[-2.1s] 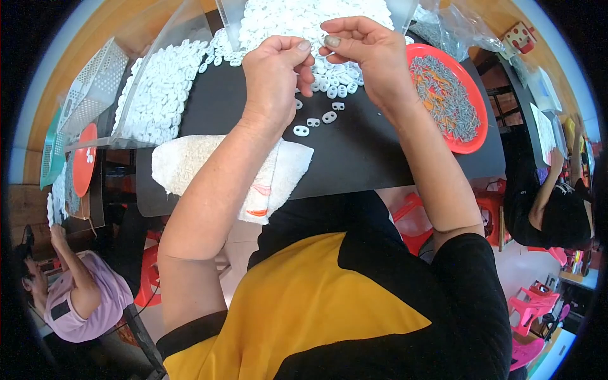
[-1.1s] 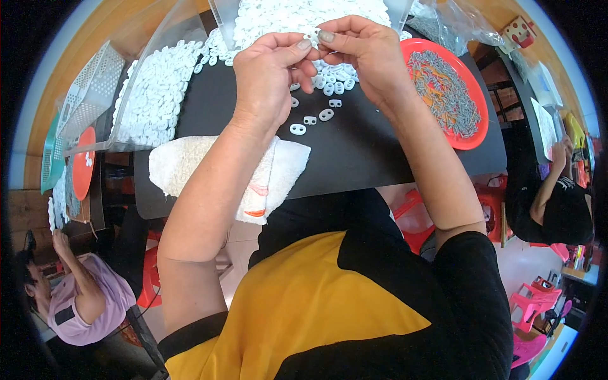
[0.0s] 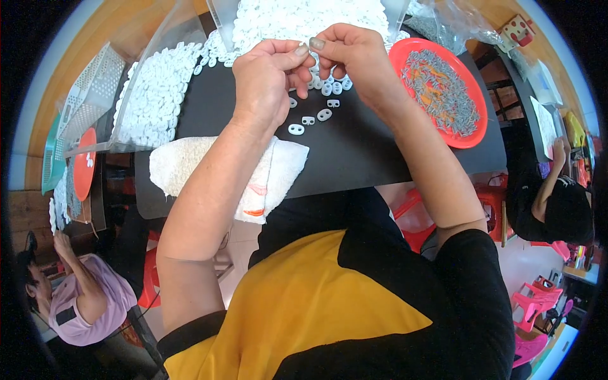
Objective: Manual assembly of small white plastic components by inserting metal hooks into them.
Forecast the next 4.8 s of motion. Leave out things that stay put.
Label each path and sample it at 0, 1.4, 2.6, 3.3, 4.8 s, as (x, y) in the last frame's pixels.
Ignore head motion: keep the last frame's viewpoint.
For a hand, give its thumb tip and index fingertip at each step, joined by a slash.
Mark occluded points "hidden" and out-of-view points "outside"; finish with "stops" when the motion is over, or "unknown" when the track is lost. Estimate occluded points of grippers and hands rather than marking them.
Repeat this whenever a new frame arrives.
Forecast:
white oval two-hole plastic shell: (310, 47) (351, 99) (356, 108) (359, 99) hidden
left hand: (302, 48)/(303, 50) (287, 31)/(294, 37) (297, 33)/(302, 44) (358, 111)/(366, 92) (206, 41)/(203, 30)
right hand: (314, 43)/(312, 50) (352, 95)/(363, 95) (362, 108)/(366, 106) (367, 94)/(369, 111) (373, 92)/(366, 102)

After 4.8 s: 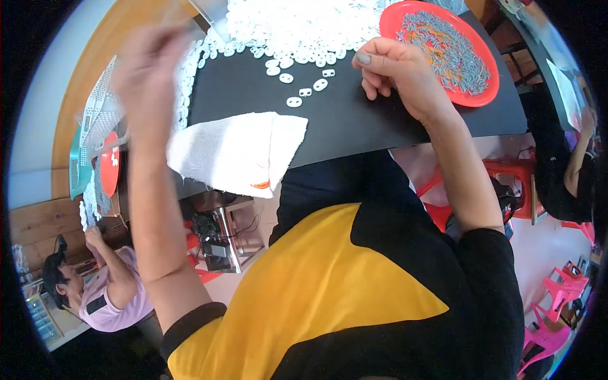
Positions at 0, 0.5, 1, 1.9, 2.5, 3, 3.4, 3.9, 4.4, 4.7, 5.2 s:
small white plastic insert: (329, 73) (329, 54) (329, 34) (299, 29) (314, 44) (313, 41) (315, 44) (322, 44) (313, 30) (311, 29) (306, 27)
left hand: (188, 43)/(183, 35) (330, 68)/(327, 63) (320, 29)/(326, 34) (288, 24)/(297, 33) (308, 36)/(313, 44) (305, 36)/(311, 39) (307, 38)/(313, 41) (314, 41)/(318, 44) (305, 29)/(310, 32) (302, 28)/(306, 30) (300, 29)/(305, 30)
right hand: (360, 57)/(357, 68) (359, 60)/(354, 70) (341, 34)/(337, 28) (298, 25)/(294, 22) (393, 29)/(390, 26) (458, 64)/(454, 54) (452, 64)/(451, 57) (420, 27)/(412, 25) (316, 22)/(314, 21) (320, 22)/(317, 23) (337, 24)/(337, 23)

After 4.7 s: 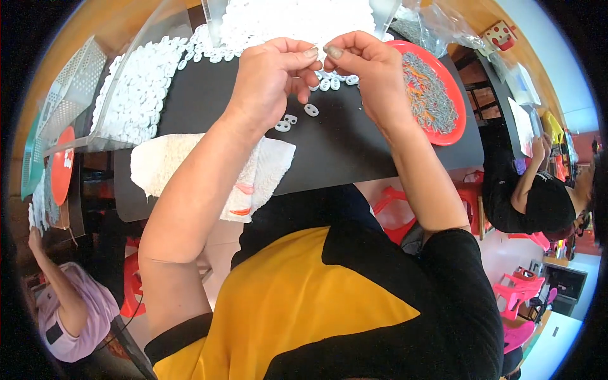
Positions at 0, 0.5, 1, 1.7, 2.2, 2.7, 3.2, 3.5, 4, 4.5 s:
small white plastic insert: (320, 54) (315, 51) hidden hidden hidden (322, 73) (326, 76) (335, 72) (321, 58) (323, 62)
left hand: (315, 52)/(317, 55) (312, 52)/(314, 54) (321, 59)/(325, 63) (332, 64)/(332, 70) (333, 66)/(335, 75) (319, 65)/(319, 70) (324, 70)/(323, 75) (329, 68)/(328, 71) (320, 58)/(320, 59) (321, 59)/(321, 63)
right hand: (332, 50)/(327, 49) (345, 56)/(344, 54) (426, 79)/(427, 75) (423, 84)/(422, 75) (424, 82)/(425, 80) (422, 85)/(425, 82) (414, 84)/(418, 80) (353, 71)/(356, 65) (342, 58)/(345, 59) (336, 62)/(338, 62)

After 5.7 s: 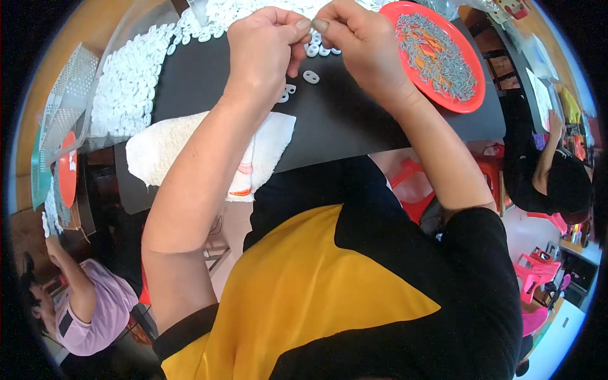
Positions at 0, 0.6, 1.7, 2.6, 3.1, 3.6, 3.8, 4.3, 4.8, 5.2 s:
small white plastic insert: (312, 26) hidden hidden (289, 6) (283, 4) (280, 4) (269, 4) (280, 6) (288, 4) (288, 3)
white oval two-hole plastic shell: (311, 77) hidden (334, 68) (275, 42) (271, 45) (267, 48) (259, 48) (296, 1) outside outside
left hand: (304, 22)/(306, 27) (260, 2)/(263, 6) (278, 5)/(281, 11) outside/(283, 3) outside/(279, 2) outside (258, 1)/(267, 1) (266, 1)/(271, 2) outside/(279, 3) (277, 1)/(280, 6)
right hand: (324, 21)/(323, 22) (303, 77)/(295, 72) (336, 71)/(332, 60) (292, 39)/(284, 41) (265, 45)/(260, 46) (274, 48)/(263, 40) (269, 55)/(259, 43) (301, 2)/outside outside outside

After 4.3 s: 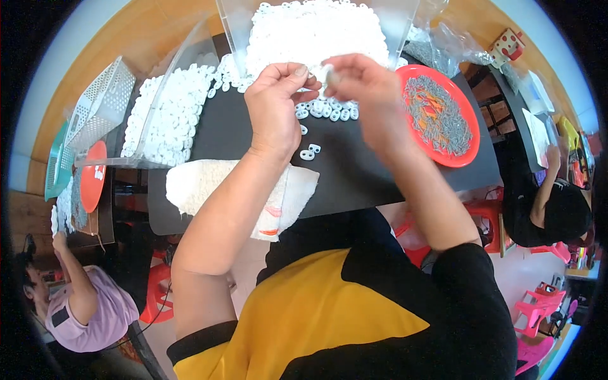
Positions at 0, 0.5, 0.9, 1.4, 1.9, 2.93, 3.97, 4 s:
small white plastic insert: (313, 73) (320, 74) (320, 74) (324, 74) (321, 74) (334, 79) (332, 87) (332, 87)
white oval two-hole plastic shell: (327, 72) (330, 67) (330, 67) (331, 66) (332, 67) (337, 74) (336, 82) (336, 82)
left hand: (302, 68)/(305, 69) (311, 68)/(313, 72) (312, 71)/(313, 75) (315, 71)/(317, 76) (314, 71)/(314, 73) (336, 84)/(334, 64) (339, 93)/(335, 72) (339, 94)/(335, 72)
right hand: (331, 73)/(322, 64) (339, 66)/(329, 61) (336, 69)/(329, 61) (339, 67)/(331, 60) (337, 70)/(330, 61) (348, 70)/(340, 77) (346, 76)/(342, 95) (347, 76)/(345, 95)

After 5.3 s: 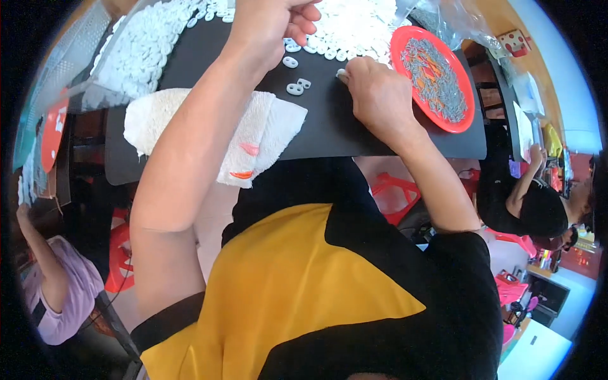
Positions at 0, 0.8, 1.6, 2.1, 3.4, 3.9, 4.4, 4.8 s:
white oval two-hole plastic shell: (341, 73) (339, 78) (367, 64) hidden hidden hidden hidden hidden
small white plastic insert: (304, 84) (304, 84) (304, 84) (304, 84) hidden (361, 21) (346, 13) (344, 18)
left hand: outside/(312, 1) outside/(321, 9) (362, 74)/(370, 60) outside (318, 62)/(314, 58) (349, 14)/(355, 23) (331, 7)/(339, 17) (335, 13)/(340, 20)
right hand: (344, 76)/(354, 74) (345, 79)/(350, 77) (378, 62)/(373, 79) (375, 67)/(369, 80) (362, 70)/(358, 76) (368, 20)/(362, 12) (356, 19)/(354, 11) (354, 21)/(349, 16)

